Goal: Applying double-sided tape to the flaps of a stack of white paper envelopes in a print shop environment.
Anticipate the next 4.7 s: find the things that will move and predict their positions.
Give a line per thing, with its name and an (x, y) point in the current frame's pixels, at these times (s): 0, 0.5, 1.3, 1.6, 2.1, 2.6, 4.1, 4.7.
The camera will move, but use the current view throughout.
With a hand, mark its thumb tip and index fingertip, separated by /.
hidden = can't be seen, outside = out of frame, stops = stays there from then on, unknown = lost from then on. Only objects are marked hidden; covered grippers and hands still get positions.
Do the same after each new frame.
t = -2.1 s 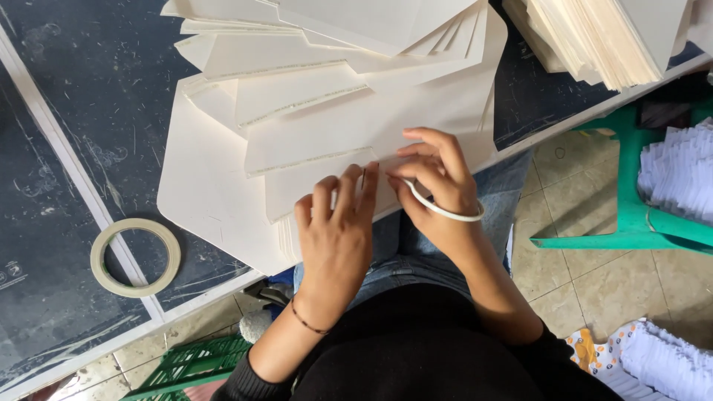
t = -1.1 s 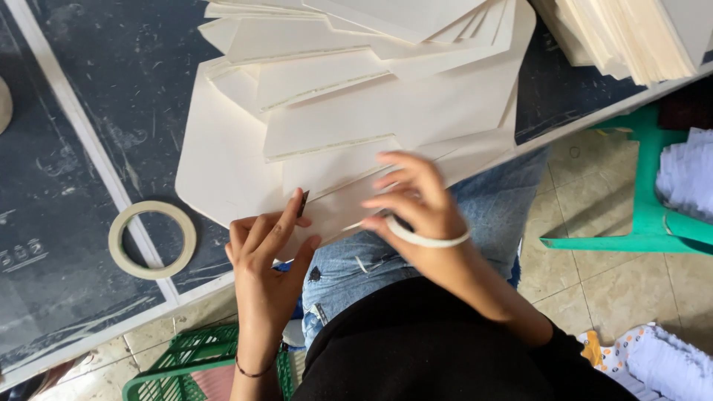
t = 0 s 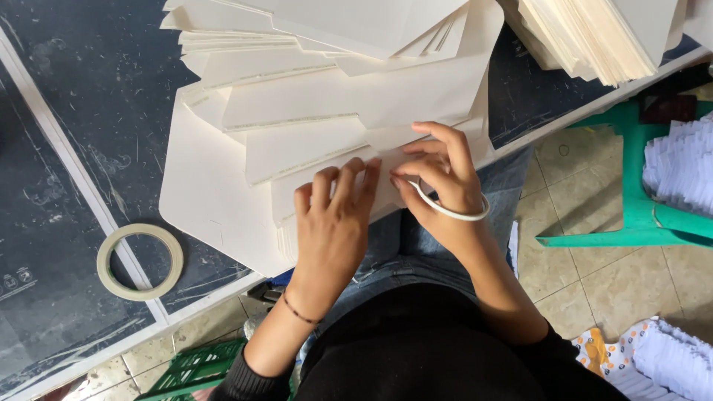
thin, nearly used-up tape roll: (449, 203) (400, 246) (457, 199) (470, 212) (441, 205) (389, 246) (443, 198) (375, 259)
small dark cutter blade: (338, 186) (288, 194) (286, 206) (382, 181) (334, 188) (287, 195) hidden (274, 203)
white paper envelope: (384, 180) (384, 180) (384, 180) (386, 175) (366, 130) hidden hidden hidden
left hand: (350, 198)/(375, 165) (283, 228)/(282, 184) (300, 247)/(277, 196) (350, 208)/(378, 174) (346, 203)/(367, 170) (289, 232)/(284, 184) (338, 208)/(367, 175) (282, 242)/(268, 193)
right hand: (395, 173)/(395, 172) (341, 240)/(341, 235) (394, 192)/(408, 194) (404, 183)/(416, 186) (384, 178)/(387, 177) (330, 244)/(332, 238) (390, 173)/(395, 176) (317, 256)/(315, 252)

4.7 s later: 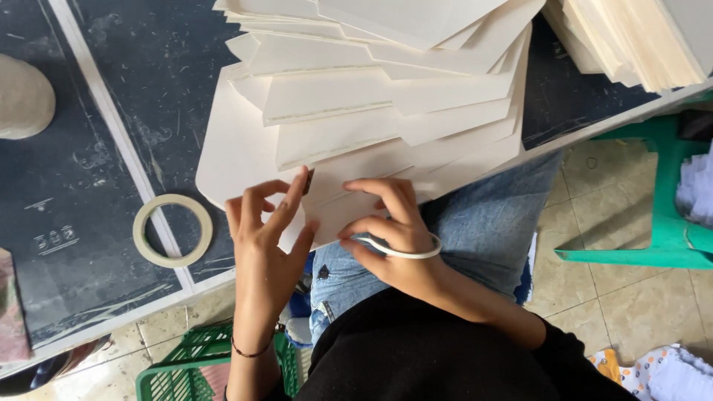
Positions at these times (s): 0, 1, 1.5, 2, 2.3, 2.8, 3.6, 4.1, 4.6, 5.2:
thin, nearly used-up tape roll: (401, 245) (481, 203) (470, 191) (438, 226) (391, 243) (487, 195) (475, 188) (466, 219) (413, 233) (402, 246)
small dark cutter blade: (308, 182) hidden hidden (326, 165) (305, 196) (305, 193) hidden hidden (289, 192) (305, 200)
white paper envelope: (414, 180) (410, 174) (405, 121) hidden hidden hidden hidden hidden hidden hidden
left hand: (311, 221)/(304, 171) (400, 216)/(391, 166) (374, 192)/(401, 163) (316, 198)/(325, 154) (313, 234)/(301, 187) (322, 233)/(301, 185) (364, 196)/(395, 165) (333, 199)/(363, 160) (295, 226)/(280, 182) (323, 233)/(297, 191)
right hand: (343, 238)/(343, 233) (423, 180)/(436, 185) (422, 164)/(424, 161) (383, 213)/(382, 207) (334, 239)/(333, 235) (425, 184)/(440, 187) (425, 162)/(424, 161) (409, 195)/(410, 186) (355, 225)/(355, 221) (343, 224)/(344, 210)

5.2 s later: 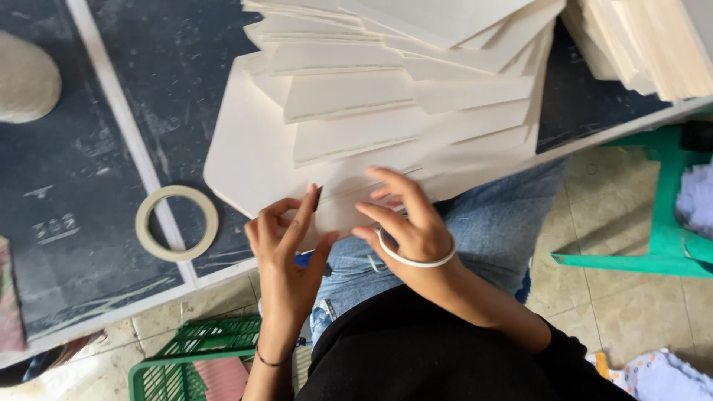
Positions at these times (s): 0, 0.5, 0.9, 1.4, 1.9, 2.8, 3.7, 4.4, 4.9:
thin, nearly used-up tape roll: (417, 248) (502, 198) (502, 189) (485, 218) (414, 243) (525, 208) (489, 226) (426, 246) (505, 193)
small dark cutter blade: (317, 198) hidden hidden hidden (328, 196) (429, 173) hidden (323, 197) hidden
white paper envelope: (421, 178) (428, 167) (421, 118) (420, 121) hidden hidden hidden hidden hidden
white paper envelope: hidden hidden hidden hidden (429, 180) (440, 171) (430, 136) hidden hidden
left hand: (334, 232)/(310, 188) (378, 212)/(365, 162) (345, 165)/(403, 125) (390, 192)/(427, 159) (333, 231)/(325, 186) (418, 208)/(429, 166) (367, 202)/(402, 168) (336, 233)/(320, 187) (400, 208)/(401, 162)
right hand: (356, 224)/(359, 210) (438, 181)/(459, 186) (444, 159)/(456, 159) (436, 182)/(437, 182) (356, 238)/(355, 237) (458, 178)/(474, 185) (430, 201)/(431, 191) (369, 227)/(373, 202) (441, 186)/(462, 189)

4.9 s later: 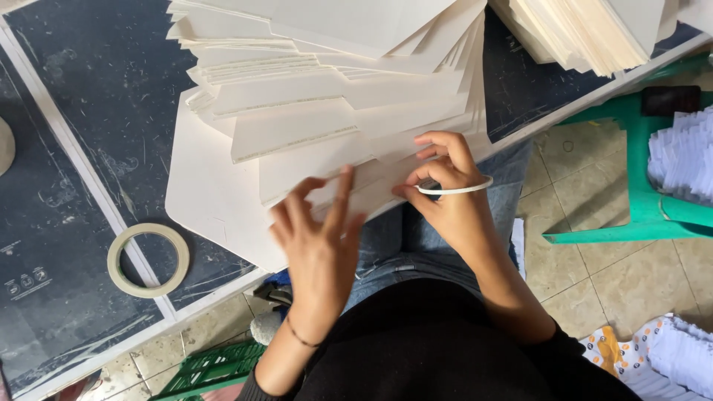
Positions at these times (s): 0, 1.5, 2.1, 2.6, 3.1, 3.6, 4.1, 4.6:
thin, nearly used-up tape roll: (455, 185) (365, 252) (455, 192) (441, 179) (437, 224) (363, 246) (446, 197) (422, 217)
small dark cutter blade: hidden (283, 219) hidden hidden hidden (286, 219) (289, 217) (299, 219)
white paper envelope: hidden (375, 187) (379, 180) (359, 124) (359, 135) hidden hidden hidden
white paper envelope: hidden hidden hidden hidden hidden (378, 185) (398, 169) (400, 169)
left hand: (360, 213)/(349, 169) (301, 250)/(278, 210) (329, 231)/(298, 186) (309, 171)/(341, 127) (356, 205)/(370, 168) (288, 247)/(284, 211) (294, 247)/(282, 207) (337, 262)/(288, 211)
right hand: (394, 187)/(413, 187) (310, 247)/(314, 246) (394, 186)/(411, 186) (391, 162)/(394, 163) (378, 202)/(379, 200) (306, 254)/(308, 250) (391, 187)/(402, 191) (364, 213)/(375, 214)

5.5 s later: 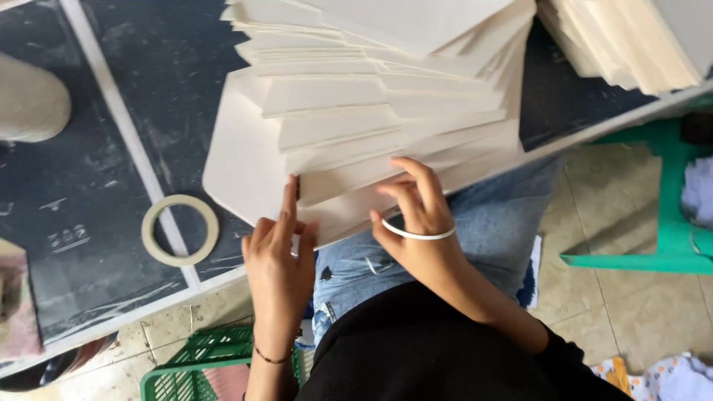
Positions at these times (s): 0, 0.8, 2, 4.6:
fuller cream tape roll: (179, 231) (179, 231) (179, 231) (366, 230)
left hand: (308, 225)/(288, 182) (311, 226)/(284, 184) (344, 253)/(365, 207) (366, 238)/(350, 196)
right hand: (376, 209)/(382, 191) (367, 204)/(380, 206) (378, 219)/(380, 214) (469, 231)/(442, 198)

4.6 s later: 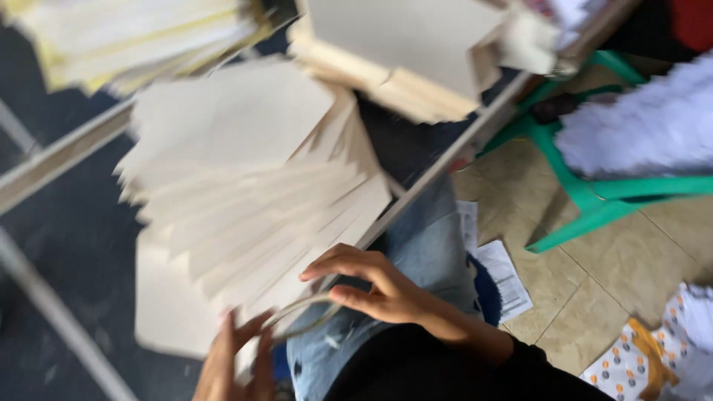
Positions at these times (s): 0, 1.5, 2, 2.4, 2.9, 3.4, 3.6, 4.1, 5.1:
fuller cream tape roll: (301, 316) (329, 327) (331, 322) (331, 327) (333, 322) (328, 322) (318, 313) (340, 293) (368, 288)
small dark cutter blade: hidden (290, 324) (270, 329) (279, 322) (277, 318) (295, 323) (309, 327) (283, 323) hidden
left hand: (267, 331)/(224, 307) (312, 339)/(273, 318) (301, 339)/(253, 317) (307, 341)/(258, 317) (303, 334)/(260, 312) (299, 334)/(278, 316) (285, 335)/(296, 315) (312, 329)/(267, 312) (331, 309)/(292, 262)
right hand: (330, 291)/(304, 274) (317, 335)/(329, 350) (324, 329)/(330, 346) (319, 333)/(326, 350) (316, 331)/(323, 350) (315, 334)/(309, 343) (329, 330)/(320, 345) (325, 318)/(268, 269) (323, 325)/(284, 268)

